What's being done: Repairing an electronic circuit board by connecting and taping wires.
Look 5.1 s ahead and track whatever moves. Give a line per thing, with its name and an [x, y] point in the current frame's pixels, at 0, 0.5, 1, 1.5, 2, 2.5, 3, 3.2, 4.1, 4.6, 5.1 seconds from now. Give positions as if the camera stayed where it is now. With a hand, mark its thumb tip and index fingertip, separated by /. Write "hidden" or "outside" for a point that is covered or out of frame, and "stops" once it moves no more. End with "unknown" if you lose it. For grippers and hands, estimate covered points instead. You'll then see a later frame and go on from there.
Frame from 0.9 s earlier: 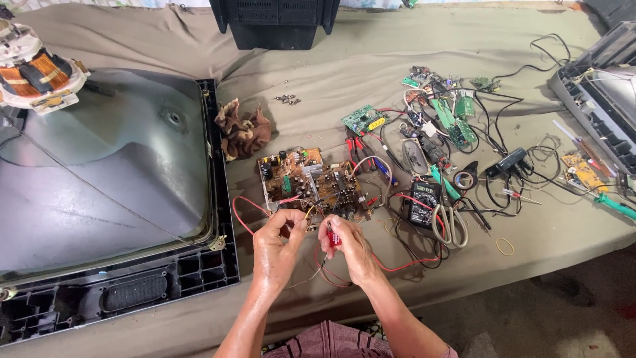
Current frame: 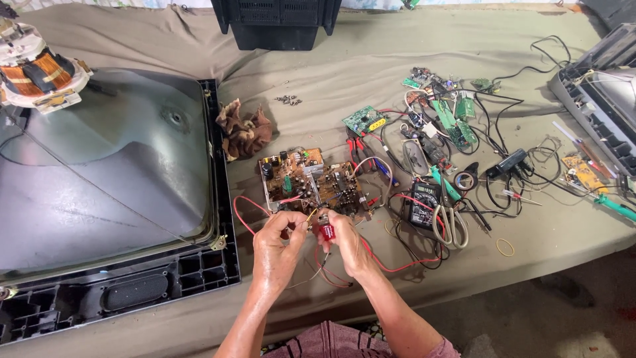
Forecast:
red lighter: [326, 229] [325, 229] [326, 228] [340, 229] [354, 223] [344, 229] [343, 229] [343, 229] [346, 226] [373, 234] [399, 226]
thin yellow wire: [311, 214] [311, 214] [309, 215] [307, 216] [305, 226] [307, 231] [313, 269] [313, 269] [315, 270] [303, 261] [293, 253]
short black wire: hidden hidden hidden hidden hidden [314, 229] [312, 233] [312, 233] [319, 230] [323, 263] [311, 306]
left hand: [305, 225]/[307, 228] [304, 223]/[306, 227] [302, 223]/[304, 227] [300, 225]/[301, 229] [306, 235]/[301, 227] [309, 231]/[312, 227] [322, 238]/[316, 234] [321, 235]/[315, 233] [315, 236]/[319, 238] [317, 267]/[314, 272] [304, 313]/[305, 309]
right hand: [330, 213]/[314, 226] [326, 212]/[312, 228] [329, 212]/[311, 223] [355, 205]/[323, 224] [332, 225]/[333, 221] [324, 230]/[325, 227] [325, 231]/[325, 228] [325, 230]/[326, 228] [330, 231]/[330, 228] [362, 244]/[360, 229] [394, 227]/[403, 225]

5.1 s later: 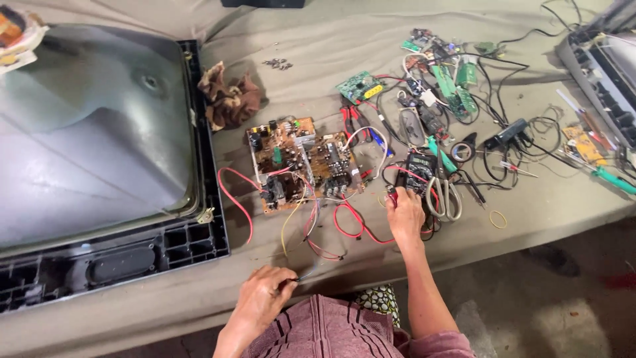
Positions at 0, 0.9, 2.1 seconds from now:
left hand: [294, 283]/[295, 279] [278, 286]/[281, 276] [258, 254]/[262, 250]
right hand: [388, 198]/[397, 196] [366, 216]/[367, 206] [304, 176]/[302, 165]

